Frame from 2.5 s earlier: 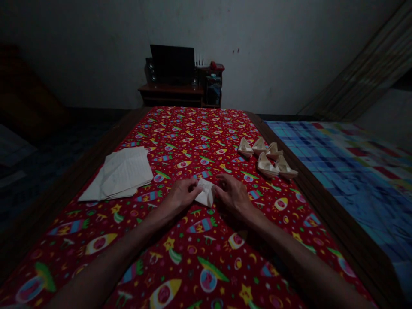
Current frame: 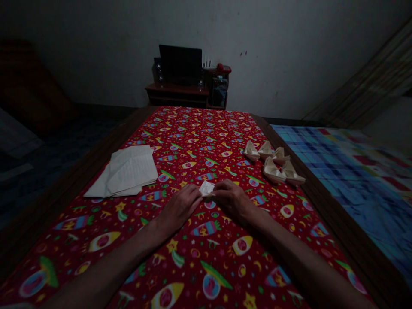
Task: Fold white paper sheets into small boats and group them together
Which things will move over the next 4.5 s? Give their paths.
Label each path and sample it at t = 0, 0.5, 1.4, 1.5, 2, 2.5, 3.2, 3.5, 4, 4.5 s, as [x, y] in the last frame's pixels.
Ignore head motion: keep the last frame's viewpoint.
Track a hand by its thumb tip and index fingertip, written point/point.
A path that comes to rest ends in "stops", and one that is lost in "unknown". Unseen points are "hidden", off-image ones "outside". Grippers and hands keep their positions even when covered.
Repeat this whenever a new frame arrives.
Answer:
left hand: [202, 200]/[203, 200] [203, 196]/[202, 196] [205, 197]/[203, 200] [204, 196]/[202, 197] [198, 193]/[194, 197] [201, 200]/[209, 191] [202, 206]/[210, 193] [194, 209]/[203, 198] [199, 197]/[205, 193] [199, 195]/[204, 187]
right hand: [215, 198]/[210, 198] [212, 191]/[209, 191] [213, 192]/[212, 196] [213, 189]/[214, 194] [211, 186]/[212, 189] [210, 186]/[213, 189] [217, 202]/[204, 193] [226, 207]/[212, 193] [213, 197]/[210, 196] [211, 196]/[207, 194]

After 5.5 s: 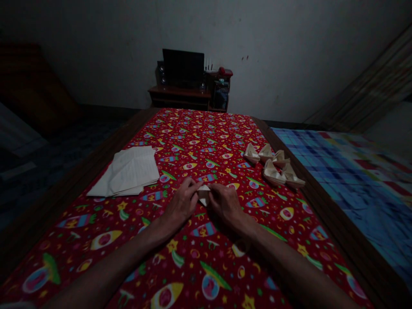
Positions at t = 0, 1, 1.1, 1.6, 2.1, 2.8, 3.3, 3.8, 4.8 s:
left hand: [197, 192]/[207, 183] [199, 200]/[208, 196] [198, 200]/[208, 195] [196, 199]/[208, 190] [196, 200]/[206, 194] [194, 202]/[206, 192] [198, 205]/[204, 199] [197, 193]/[195, 198] [199, 191]/[195, 201]
right hand: [211, 193]/[207, 191] [210, 198]/[205, 192] [210, 198]/[206, 193] [211, 199]/[205, 193] [212, 201]/[206, 196] [214, 203]/[206, 197] [209, 204]/[206, 201] [209, 194]/[212, 199] [213, 200]/[210, 201]

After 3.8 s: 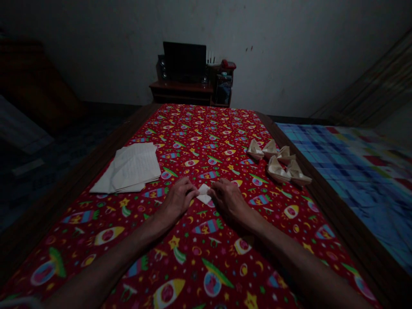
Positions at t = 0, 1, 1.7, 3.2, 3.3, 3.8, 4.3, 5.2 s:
white folded paper boat: [204, 194] [205, 197] [209, 191] [206, 193] [206, 194] [206, 202] [206, 204] [207, 200]
left hand: [198, 191]/[197, 195] [201, 188]/[196, 198] [205, 197]/[209, 194] [201, 191]/[201, 188] [203, 191]/[202, 189] [206, 190]/[207, 191] [206, 193]/[205, 194] [203, 191]/[204, 194]
right hand: [211, 191]/[214, 196] [215, 198]/[213, 198] [212, 192]/[208, 198] [218, 198]/[214, 199] [217, 199]/[213, 198] [210, 193]/[208, 191] [212, 194]/[209, 197] [216, 191]/[214, 193]

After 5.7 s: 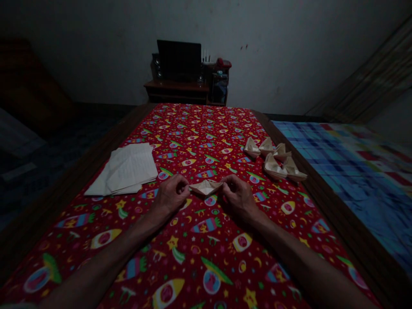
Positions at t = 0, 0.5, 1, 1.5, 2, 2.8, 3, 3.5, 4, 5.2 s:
left hand: [186, 187]/[188, 188] [187, 188]/[191, 190] [187, 188]/[190, 190] [201, 197]/[206, 193] [198, 191]/[199, 193] [202, 193]/[207, 183] [203, 194]/[204, 189] [196, 194]/[196, 194] [192, 191]/[196, 190] [200, 188]/[203, 186]
right hand: [223, 184]/[221, 185] [222, 191]/[218, 188] [216, 196]/[211, 193] [216, 197]/[211, 195] [219, 193]/[217, 196] [210, 196]/[212, 195] [211, 196]/[216, 198] [218, 196]/[221, 198] [220, 194]/[220, 197] [214, 189]/[210, 183]

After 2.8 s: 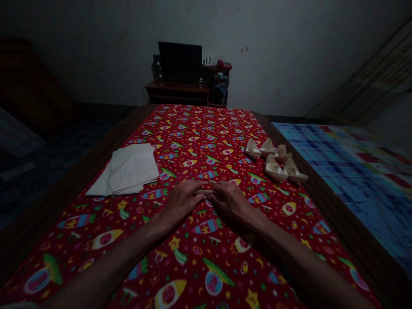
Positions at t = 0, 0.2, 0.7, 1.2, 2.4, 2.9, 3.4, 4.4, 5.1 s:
white folded paper boat: [205, 191] [205, 192] [206, 193] [206, 192] [208, 189] [207, 189] [208, 190] [256, 158] [254, 162]
left hand: [204, 194]/[208, 184] [204, 195]/[206, 190] [197, 195]/[197, 195] [194, 192]/[197, 191] [202, 188]/[205, 187] [201, 190]/[204, 187] [201, 190]/[203, 189] [196, 188]/[202, 179] [196, 189]/[203, 187]
right hand: [212, 197]/[213, 196] [213, 196]/[217, 199] [219, 197]/[222, 199] [221, 195]/[222, 198] [215, 190]/[212, 184] [211, 193]/[212, 195] [210, 193]/[213, 196] [265, 162]/[263, 165] [260, 164]/[260, 165]

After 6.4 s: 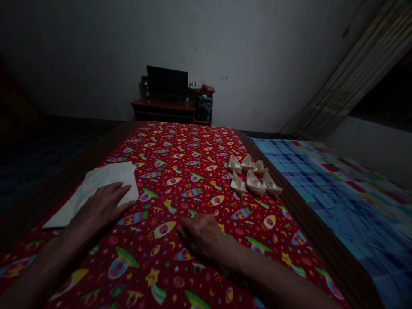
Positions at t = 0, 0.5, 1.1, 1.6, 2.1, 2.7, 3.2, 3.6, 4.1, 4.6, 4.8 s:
left hand: [133, 198]/[130, 186] [132, 199]/[127, 187] [139, 199]/[136, 188] [138, 194]/[134, 186] [136, 197]/[132, 198] [135, 197]/[132, 202] [136, 196]/[136, 199] [133, 193]/[134, 194] [136, 195]/[135, 197] [131, 192]/[130, 196] [138, 194]/[135, 198]

